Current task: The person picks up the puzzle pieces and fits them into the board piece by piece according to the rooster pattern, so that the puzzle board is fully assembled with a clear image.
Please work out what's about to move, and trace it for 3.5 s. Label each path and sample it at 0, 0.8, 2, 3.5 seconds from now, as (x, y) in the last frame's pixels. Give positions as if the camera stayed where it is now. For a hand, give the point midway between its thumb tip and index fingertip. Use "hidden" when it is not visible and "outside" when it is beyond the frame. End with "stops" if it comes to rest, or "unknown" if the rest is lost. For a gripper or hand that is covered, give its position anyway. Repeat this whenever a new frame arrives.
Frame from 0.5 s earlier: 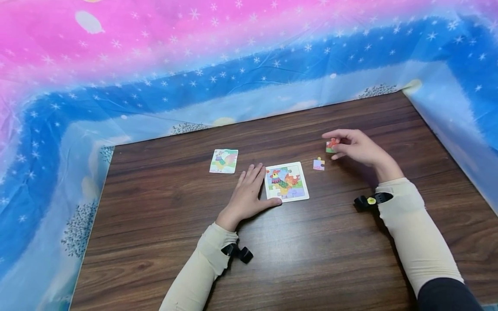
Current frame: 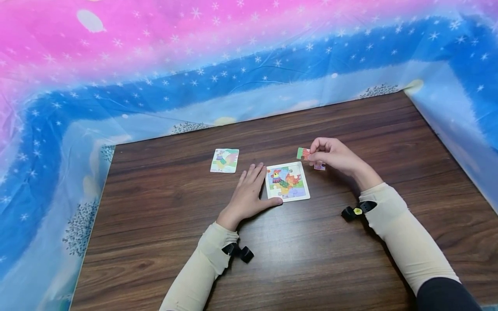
orange and green puzzle piece: (304, 155) (296, 163) (295, 171) hidden
right hand: (303, 156) (290, 161) (287, 167) unknown

